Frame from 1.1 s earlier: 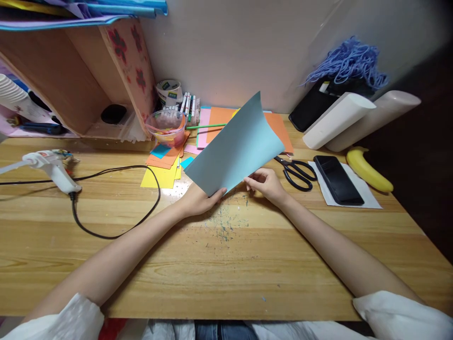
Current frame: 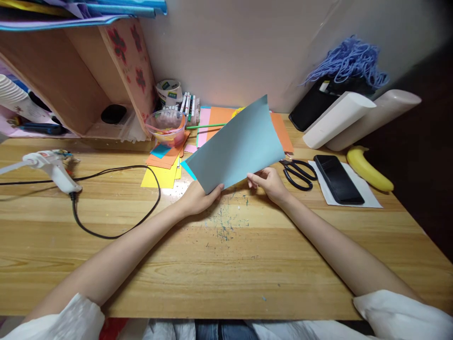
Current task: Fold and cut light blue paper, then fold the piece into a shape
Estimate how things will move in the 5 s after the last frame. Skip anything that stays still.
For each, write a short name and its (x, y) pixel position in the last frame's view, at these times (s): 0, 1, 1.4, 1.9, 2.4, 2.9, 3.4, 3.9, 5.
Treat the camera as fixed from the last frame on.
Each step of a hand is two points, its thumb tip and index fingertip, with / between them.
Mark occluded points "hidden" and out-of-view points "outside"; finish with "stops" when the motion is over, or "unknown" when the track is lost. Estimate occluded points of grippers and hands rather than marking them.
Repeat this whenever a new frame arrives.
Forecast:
light blue paper sheet: (236, 150) (250, 156) (249, 156) (249, 156) (249, 157) (249, 157) (249, 157) (248, 157) (234, 148)
left hand: (223, 187)/(218, 199) (224, 186)/(222, 190) stops
right hand: (245, 175)/(251, 185) (240, 183)/(236, 182) (238, 183)/(238, 188) (238, 184)/(237, 184) (247, 174)/(233, 175) (239, 182)/(233, 181) (239, 184)/(236, 179) (237, 184)/(234, 179) (248, 171)/(251, 178)

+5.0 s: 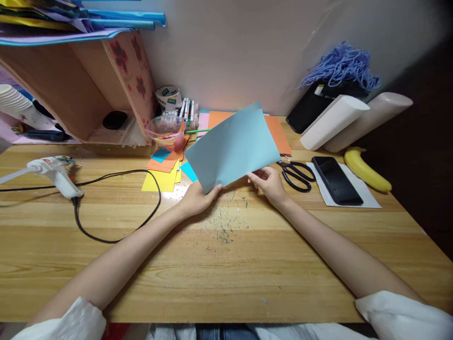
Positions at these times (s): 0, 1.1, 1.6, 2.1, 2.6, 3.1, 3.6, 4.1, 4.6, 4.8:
light blue paper sheet: (233, 151) (230, 151) (243, 156) (227, 166) (228, 167) (228, 168) (228, 168) (231, 167) (228, 179) (228, 182)
left hand: (222, 186)/(219, 192) (220, 184)/(219, 184) (217, 181)/(214, 191) (205, 179)/(200, 157) (209, 179)/(206, 168) (210, 180)/(206, 167) (209, 181)/(206, 165) (211, 177)/(206, 169) (224, 200)/(239, 193) (232, 215)/(245, 200)
right hand: (247, 174)/(250, 180) (273, 164)/(268, 162) (284, 162)/(269, 154) (259, 171)/(254, 167) (261, 171)/(254, 171) (261, 170)/(255, 171) (262, 171)/(254, 172) (258, 169)/(254, 169) (277, 157)/(250, 161) (288, 151)/(252, 154)

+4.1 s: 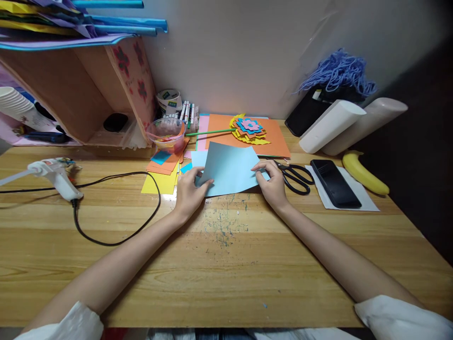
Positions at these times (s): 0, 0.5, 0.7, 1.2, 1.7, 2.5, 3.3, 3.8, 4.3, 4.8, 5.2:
light blue paper sheet: (231, 170) (227, 182) (228, 184) (236, 220) (242, 230) (215, 214) (217, 217) (217, 201) (218, 203) (218, 208) (189, 209)
left hand: (211, 180)/(206, 171) (223, 203)/(239, 196) (231, 218)/(245, 203) (206, 175)/(199, 163) (211, 178)/(204, 185) (206, 184)/(208, 170) (206, 183)/(208, 170) (210, 189)/(210, 170) (210, 189)/(210, 170) unknown
right hand: (258, 172)/(253, 172) (276, 160)/(249, 164) (286, 154)/(252, 157) (260, 183)/(254, 177) (264, 181)/(258, 179) (252, 173)/(255, 166) (255, 191)/(254, 186) (254, 174)/(252, 176) (258, 189)/(256, 187) (265, 205)/(262, 201) (290, 217)/(288, 217)

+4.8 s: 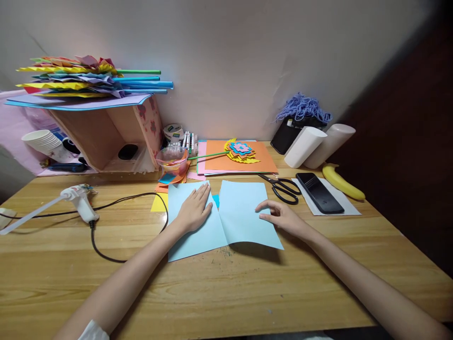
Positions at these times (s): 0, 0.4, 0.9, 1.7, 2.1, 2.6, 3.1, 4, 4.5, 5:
light blue paper sheet: (220, 219) (195, 223) (192, 216) stops
light blue paper half sheet: hidden (266, 222) (263, 183) (236, 218) (233, 197) (240, 212) (240, 222) stops
right hand: (261, 215)/(258, 212) (283, 224)/(282, 225) (274, 202)/(270, 196) (252, 194)/(247, 192) (260, 183)/(250, 187) (247, 195)/(242, 188) (251, 207)/(234, 203) (248, 216)/(234, 214) (250, 216)/(231, 210) (246, 220)/(231, 215)

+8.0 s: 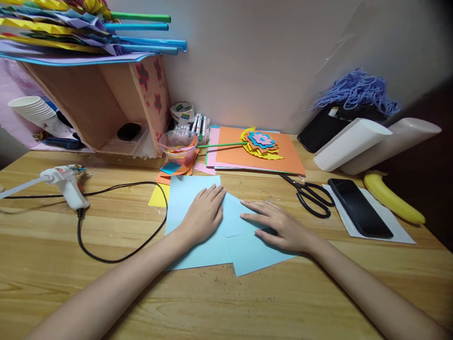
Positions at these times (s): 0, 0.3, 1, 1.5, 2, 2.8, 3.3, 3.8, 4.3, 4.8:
left hand: (222, 206)/(228, 191) (222, 207)/(228, 192) (224, 207)/(226, 190) (224, 208)/(224, 189) (225, 207)/(225, 189) (229, 211)/(230, 191) (231, 215)/(237, 197) (234, 221)/(241, 204) (230, 215)/(237, 197) (227, 209)/(231, 193)

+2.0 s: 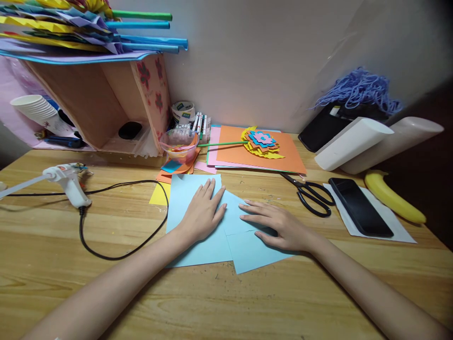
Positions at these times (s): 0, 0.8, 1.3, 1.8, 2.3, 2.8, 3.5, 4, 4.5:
left hand: (226, 205)/(225, 187) (230, 209)/(230, 190) (232, 213)/(237, 195) (234, 219)/(241, 203) (231, 213)/(237, 196) (228, 207)/(232, 191) (229, 211)/(234, 194) stops

